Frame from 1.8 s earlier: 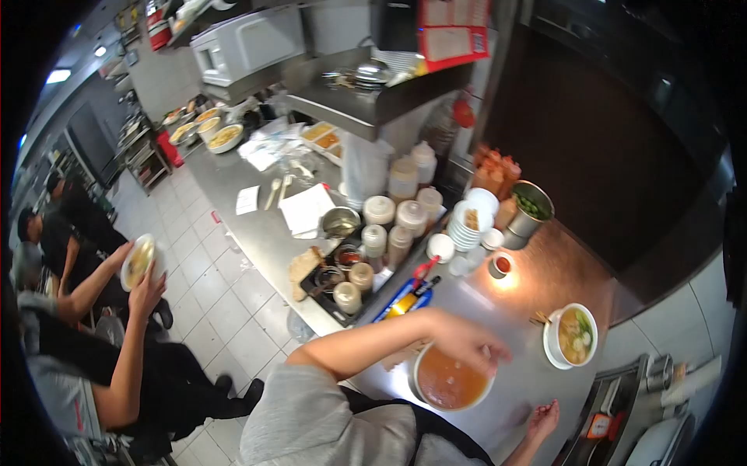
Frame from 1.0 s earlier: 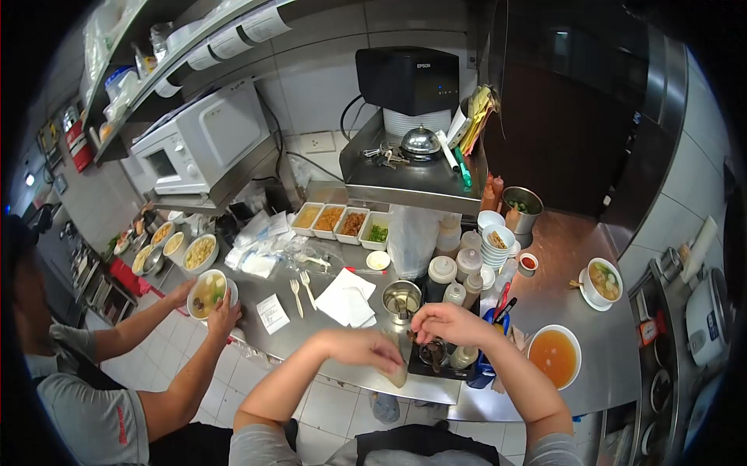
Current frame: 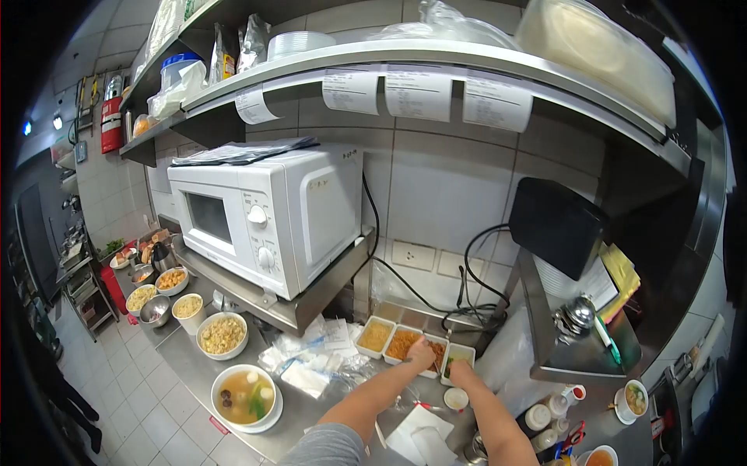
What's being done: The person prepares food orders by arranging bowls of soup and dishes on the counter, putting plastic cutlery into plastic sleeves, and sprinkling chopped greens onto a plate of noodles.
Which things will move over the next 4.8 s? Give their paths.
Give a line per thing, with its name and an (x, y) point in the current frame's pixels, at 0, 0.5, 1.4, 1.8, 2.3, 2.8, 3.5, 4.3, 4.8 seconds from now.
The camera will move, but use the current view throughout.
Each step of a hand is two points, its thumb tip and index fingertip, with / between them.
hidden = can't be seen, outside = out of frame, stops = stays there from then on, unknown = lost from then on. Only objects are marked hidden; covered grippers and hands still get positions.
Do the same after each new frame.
left hand: (427, 358)/(423, 359) (430, 357)/(427, 359) (436, 412)/(434, 406) outside (613, 458)/(612, 457) outside outside outside outside
right hand: (453, 371)/(450, 371) (448, 378)/(452, 372) (465, 411)/(461, 409) outside (617, 463)/(615, 465) (617, 457)/(616, 456) outside outside outside

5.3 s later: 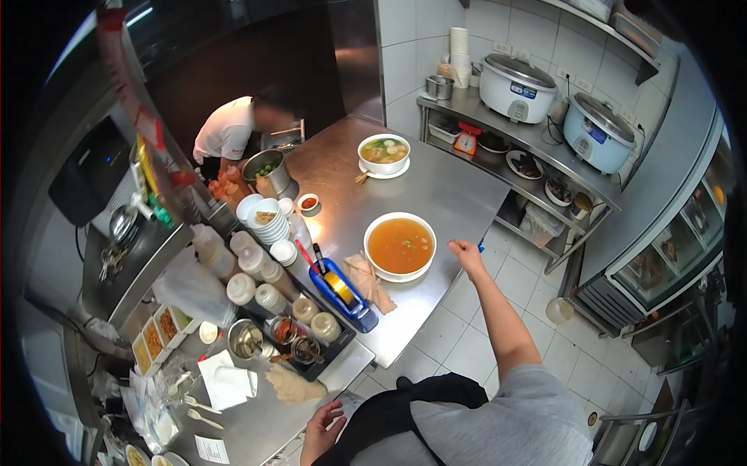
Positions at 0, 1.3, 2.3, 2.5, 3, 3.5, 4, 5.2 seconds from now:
bowl of orange broth on saucer: (400, 246) (400, 244) (360, 211) (355, 210) stops
wooden clothespin: hidden (443, 234) (401, 209) (397, 214) (391, 221) hidden hidden hidden
left hand: (343, 420)/(339, 405) (352, 399)/(348, 387) (348, 411)/(342, 396) (347, 413)/(343, 398) (345, 410)/(339, 398) (292, 451)/(294, 443) outside outside/(167, 463)
right hand: (448, 244)/(448, 243) (415, 271)/(418, 265) (371, 239)/(373, 230) (363, 238)/(364, 230) (366, 278)/(366, 270) (359, 242)/(361, 235) (189, 399)/(189, 399) (181, 328)/(178, 328)

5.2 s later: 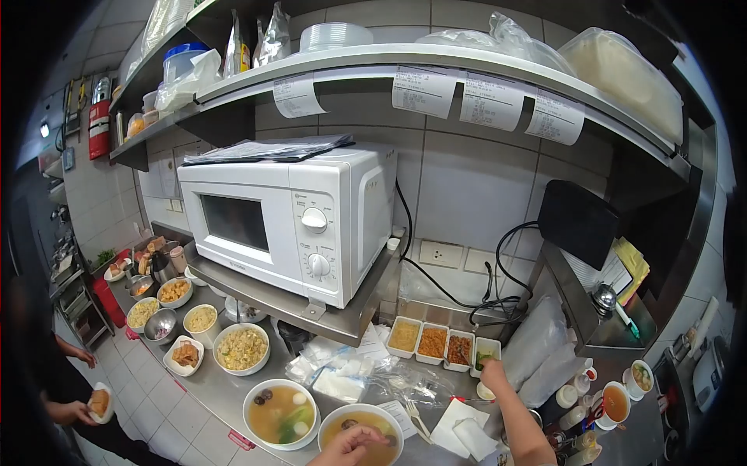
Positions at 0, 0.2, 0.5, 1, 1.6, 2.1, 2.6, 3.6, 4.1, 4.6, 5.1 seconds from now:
left hand: (362, 449)/(375, 438) (363, 448)/(376, 436) (368, 447)/(381, 437) (375, 452)/(390, 440) (372, 452)/(386, 440) (374, 454)/(390, 442) (377, 454)/(392, 442) (468, 360)/(470, 361) (462, 355)/(461, 354) (458, 345)/(457, 341) (363, 424)/(360, 418)
right hand: (484, 369)/(479, 364) (481, 372)/(479, 369) (479, 366)/(479, 367) (480, 370)/(479, 369) (481, 367)/(480, 367) (479, 370)/(479, 369) (478, 371)/(478, 370) (499, 364)/(496, 361) (490, 405)/(485, 402) (488, 403)/(484, 400) (378, 419)/(374, 416)

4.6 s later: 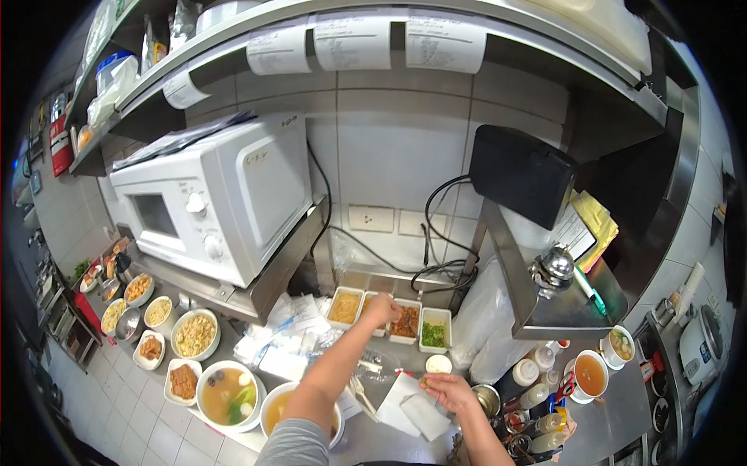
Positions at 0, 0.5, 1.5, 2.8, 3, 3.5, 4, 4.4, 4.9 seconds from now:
bowl of mushroom soup with one white ball on saucer: (294, 414) (294, 414) (294, 414) (302, 427) (309, 438) outside outside outside (626, 425)
left hand: (399, 316)/(398, 312) (291, 404)/(290, 398) (206, 382)/(205, 379) (259, 427)/(273, 418) (260, 438)/(277, 431) outside outside (588, 462)/(590, 458) (618, 417)/(614, 416)
right hand: (429, 381)/(425, 376) (308, 398)/(305, 395) (219, 374)/(213, 370) (342, 413)/(332, 408) (353, 427)/(339, 421) outside outside outside/(624, 465) (649, 422)/(641, 420)

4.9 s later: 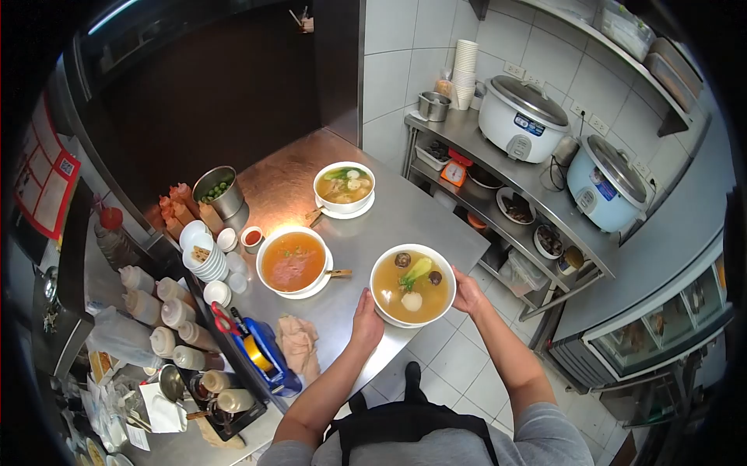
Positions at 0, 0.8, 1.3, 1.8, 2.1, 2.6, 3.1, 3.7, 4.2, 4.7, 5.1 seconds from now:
bowl of orange broth on saucer: (293, 262) (293, 262) (294, 261) (292, 259) (295, 252) (293, 234) (290, 228) stops
bowl of wonton soup with greens on saucer: (344, 189) (344, 189) (344, 189) (342, 185) (337, 177) (326, 161) stops
bowl of mushroom soup with one white ball on saucer: (412, 285) (431, 241) (425, 230) stops
wooden clothespin: (340, 273) (340, 273) (340, 274) (339, 267) (341, 250) (331, 217) hidden hidden hidden hidden hidden
left hand: (369, 295)/(373, 288) (401, 255)/(389, 255) (295, 302)/(283, 303) (295, 291)/(288, 288) (304, 283)/(292, 283) (313, 259)/(300, 266) (318, 244)/(299, 254) (322, 428)/(337, 412) outside outside outside
right hand: (452, 266)/(434, 270) (458, 215)/(449, 217) (358, 226)/(355, 225) (352, 211)/(358, 208) (345, 202)/(350, 198) (332, 183)/(334, 178) (328, 176)/(323, 178) (247, 322)/(215, 324) outside outside (114, 454)/(119, 456)

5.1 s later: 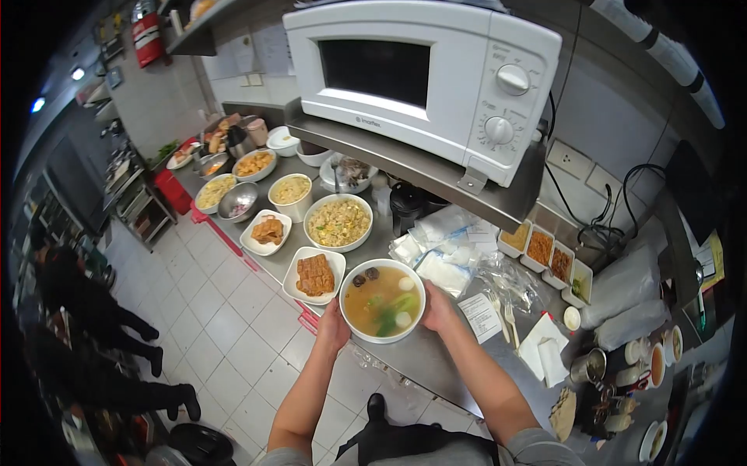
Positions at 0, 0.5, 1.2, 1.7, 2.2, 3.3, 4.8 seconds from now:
bowl of mushroom soup with two white balls on saucer: (382, 301) (400, 321) outside outside (638, 444) (643, 438) (643, 438)
left hand: (338, 298)/(349, 291) (356, 311)/(367, 304) outside (615, 460)/(617, 457) (638, 426)/(638, 424) outside (429, 331)/(436, 333)
right hand: (426, 283)/(414, 283) (443, 309)/(429, 309) outside outside (646, 452)/(645, 445) outside (498, 392)/(494, 387)

